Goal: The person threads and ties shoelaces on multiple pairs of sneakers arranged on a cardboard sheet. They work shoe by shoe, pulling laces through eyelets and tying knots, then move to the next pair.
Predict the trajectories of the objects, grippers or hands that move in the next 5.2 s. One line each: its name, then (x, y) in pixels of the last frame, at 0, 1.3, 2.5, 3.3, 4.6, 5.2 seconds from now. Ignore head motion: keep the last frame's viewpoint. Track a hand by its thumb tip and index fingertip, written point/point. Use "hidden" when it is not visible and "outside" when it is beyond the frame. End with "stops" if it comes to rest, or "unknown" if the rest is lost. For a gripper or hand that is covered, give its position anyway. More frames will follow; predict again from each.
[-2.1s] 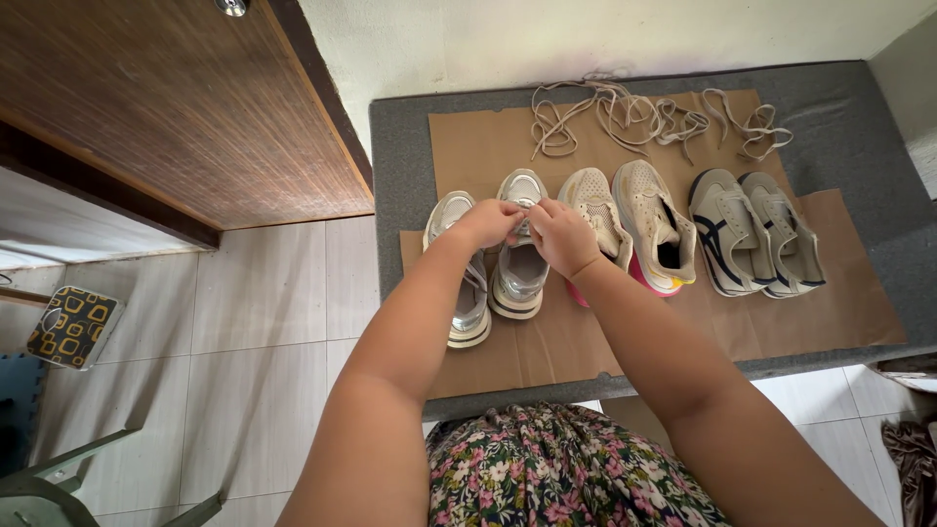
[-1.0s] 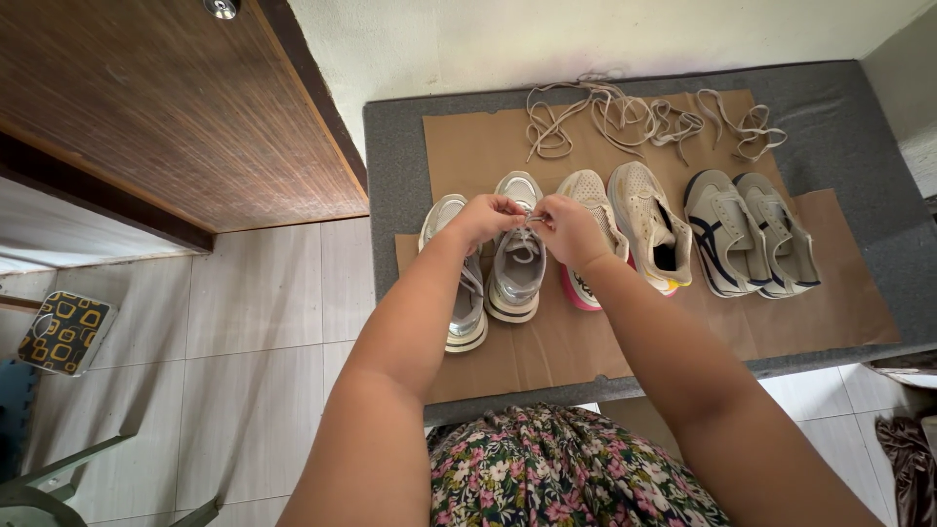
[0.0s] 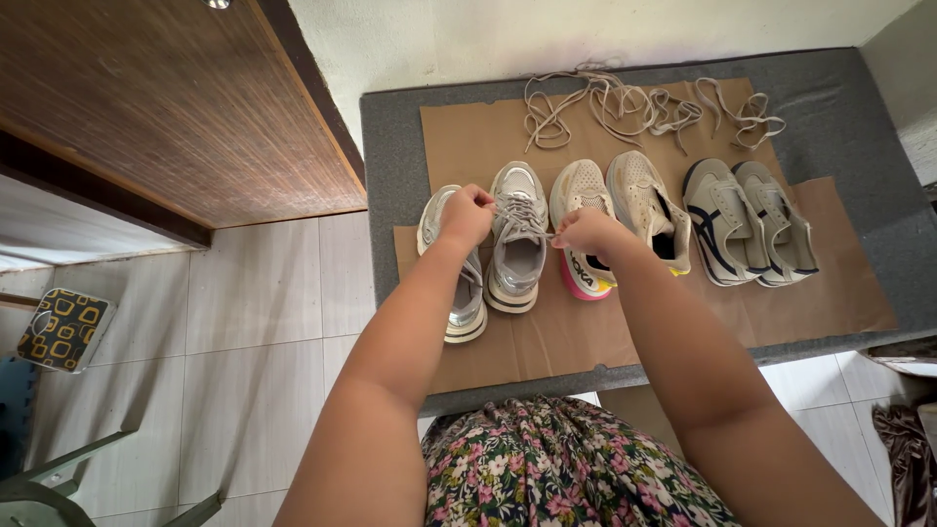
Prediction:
white and silver sneaker: (455, 266) (455, 266) (442, 251) (460, 218) stops
cream shoelace: (549, 114) (549, 114) (549, 114) (549, 114) (647, 96) (629, 208)
left hand: (493, 206)/(489, 203) (515, 263)/(501, 218) (424, 260)/(417, 225) (559, 177)/(533, 152) (614, 84)/(604, 101) (573, 144)/(560, 156)
right hand: (556, 246)/(560, 241) (530, 236)/(537, 232) (514, 234)/(514, 228) (627, 124)/(627, 121) (763, 61)/(764, 56) (690, 187)/(718, 156)

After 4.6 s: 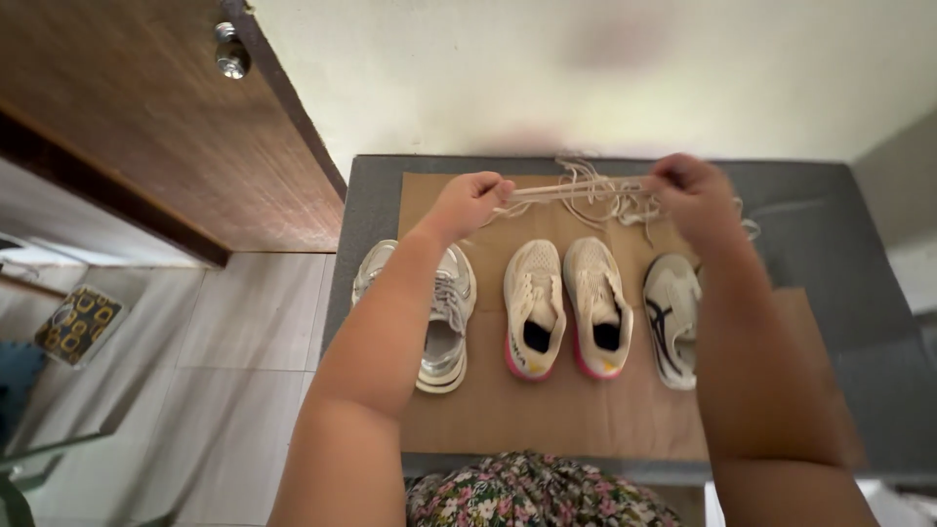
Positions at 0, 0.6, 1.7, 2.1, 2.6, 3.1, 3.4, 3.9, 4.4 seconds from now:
cream shoelace: (571, 192) (549, 295) (542, 267) (548, 275) (530, 273) (520, 270) (515, 265) (647, 314) (647, 312)
left hand: (508, 187)/(506, 199) (459, 239)/(456, 246) (518, 243)/(517, 242) (536, 286)/(514, 259) (535, 285)/(513, 267) (526, 282)/(513, 272) (522, 277)/(515, 273) stops
right hand: (649, 181)/(649, 177) (594, 286)/(622, 260) (534, 251)/(529, 239) (541, 256)/(538, 250) (538, 270)/(524, 264) (530, 270)/(518, 267) (527, 267)/(519, 263) (532, 276)/(531, 267) (534, 306)/(535, 298)

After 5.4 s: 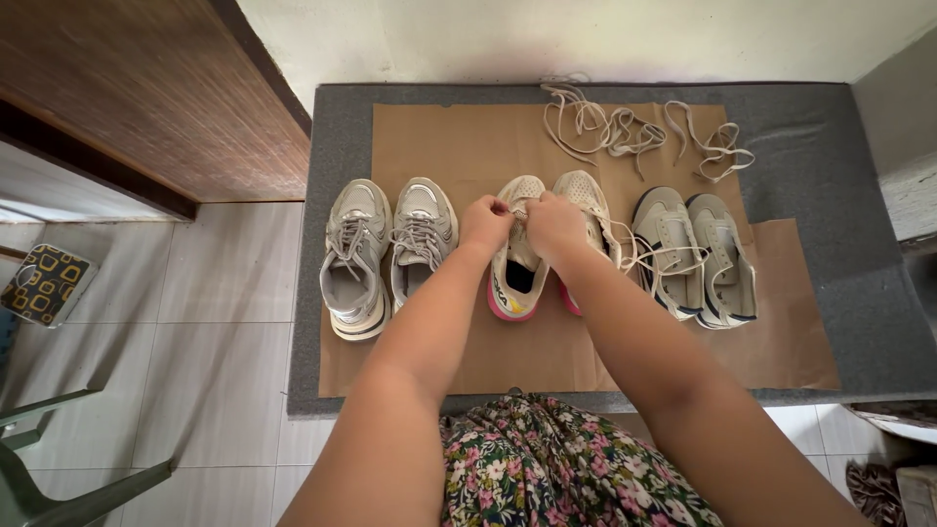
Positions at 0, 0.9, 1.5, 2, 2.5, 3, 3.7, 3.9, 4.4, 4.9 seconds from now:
cream shoelace: (630, 249) (494, 291) (503, 281) (556, 180) (607, 163) (513, 164) (519, 161) (503, 160) (495, 284) (470, 183)
left hand: (510, 215)/(506, 210) (508, 214)/(501, 206) (523, 207)/(521, 193) (523, 191)/(521, 185) (601, 153)/(606, 155) (466, 125)/(466, 113) (497, 135)/(498, 142) (435, 128)/(446, 142) (484, 165)/(474, 150) (534, 229)/(531, 223)
right hand: (524, 223)/(530, 214) (541, 245)/(552, 245) (557, 186)/(555, 183) (615, 174)/(607, 161) (623, 179)/(620, 161) (620, 181)/(614, 181) (582, 172)/(577, 178) (593, 183)/(588, 189) (561, 213)/(556, 213) (551, 211)/(550, 204)

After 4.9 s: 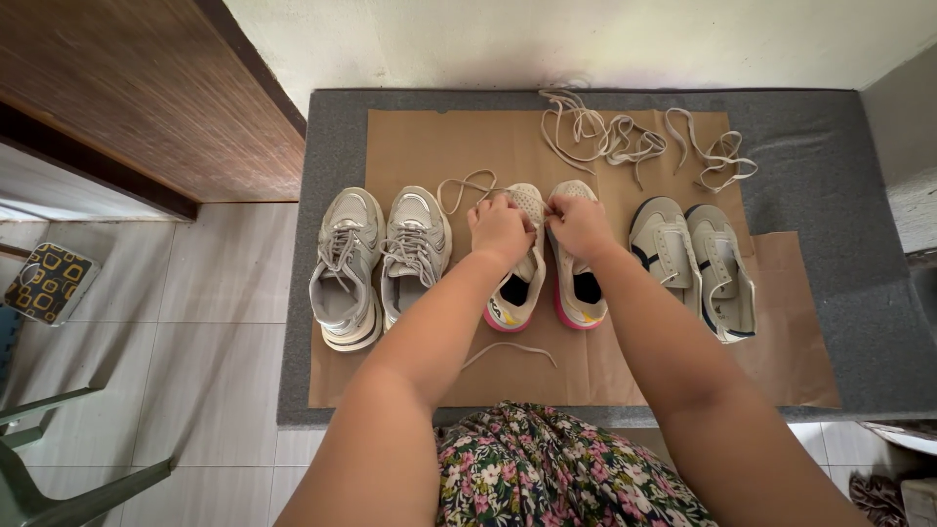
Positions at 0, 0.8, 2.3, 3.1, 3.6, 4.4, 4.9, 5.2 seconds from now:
cream shoelace: (468, 190) (468, 191) (492, 281) (493, 186) (488, 242) (504, 273) stops
left hand: (532, 238)/(530, 232) (535, 240)/(531, 231) (449, 165)/(455, 158) (519, 216)/(514, 206) (402, 160)/(414, 165) (509, 207)/(509, 208) (494, 202)/(490, 199) (515, 221)/(515, 214)
right hand: (550, 220)/(549, 213) (552, 226)/(545, 226) (539, 232)/(546, 225) (531, 236)/(546, 227) (537, 236)/(547, 226) (536, 234)/(547, 223) (537, 232)/(543, 219) (538, 221)/(533, 215)

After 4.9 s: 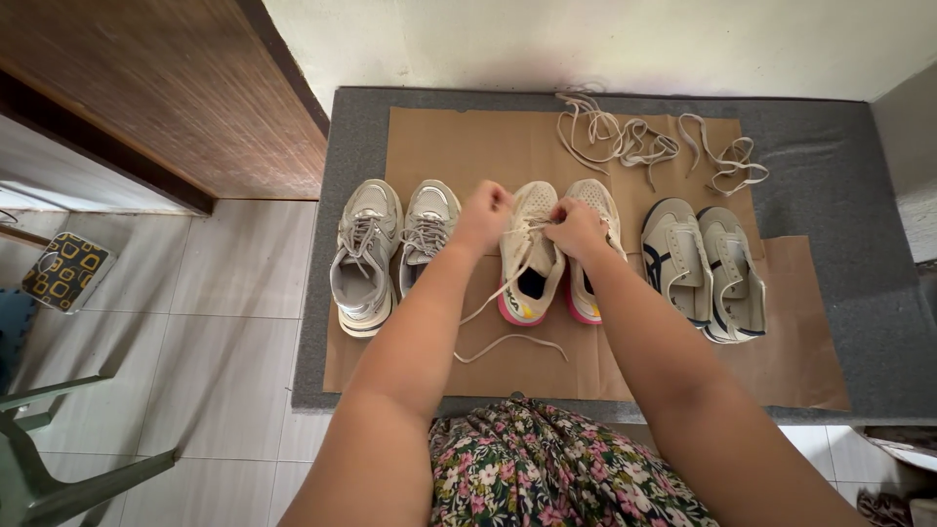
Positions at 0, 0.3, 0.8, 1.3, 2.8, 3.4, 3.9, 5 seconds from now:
cream shoelace: (509, 272) (514, 269) (512, 268) (474, 225) (511, 267) (510, 264) (471, 228) (470, 229)
left hand: (507, 199)/(503, 197) (528, 218)/(527, 212) (524, 214)/(525, 214) (533, 223)/(536, 221) (527, 214)/(525, 205) (521, 213)/(524, 206) (533, 217)/(536, 217) (538, 227)/(527, 219)

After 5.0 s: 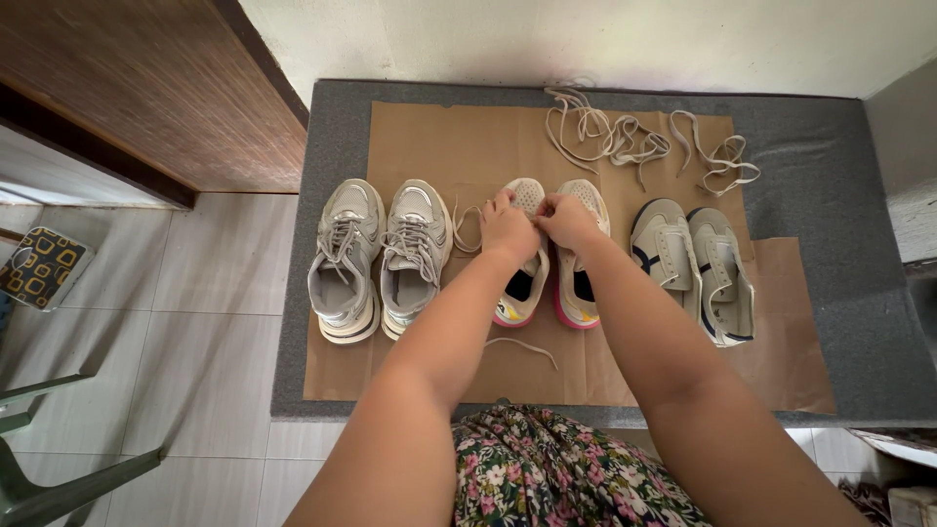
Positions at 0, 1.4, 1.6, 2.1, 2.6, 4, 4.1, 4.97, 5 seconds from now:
cream shoelace: (464, 230) (507, 275) (507, 277) (503, 278) (499, 275) (461, 233) stops
left hand: (532, 229)/(522, 220) (520, 221)/(516, 217) (521, 213)/(520, 209) (515, 225)/(516, 219) (516, 218)/(514, 214) (533, 229)/(527, 226) (532, 226)/(526, 222) (518, 224)/(517, 226) (518, 224)/(517, 226)
right hand: (537, 222)/(543, 219) (546, 240)/(539, 227) (544, 244)/(541, 229) (540, 226)/(535, 216) stops

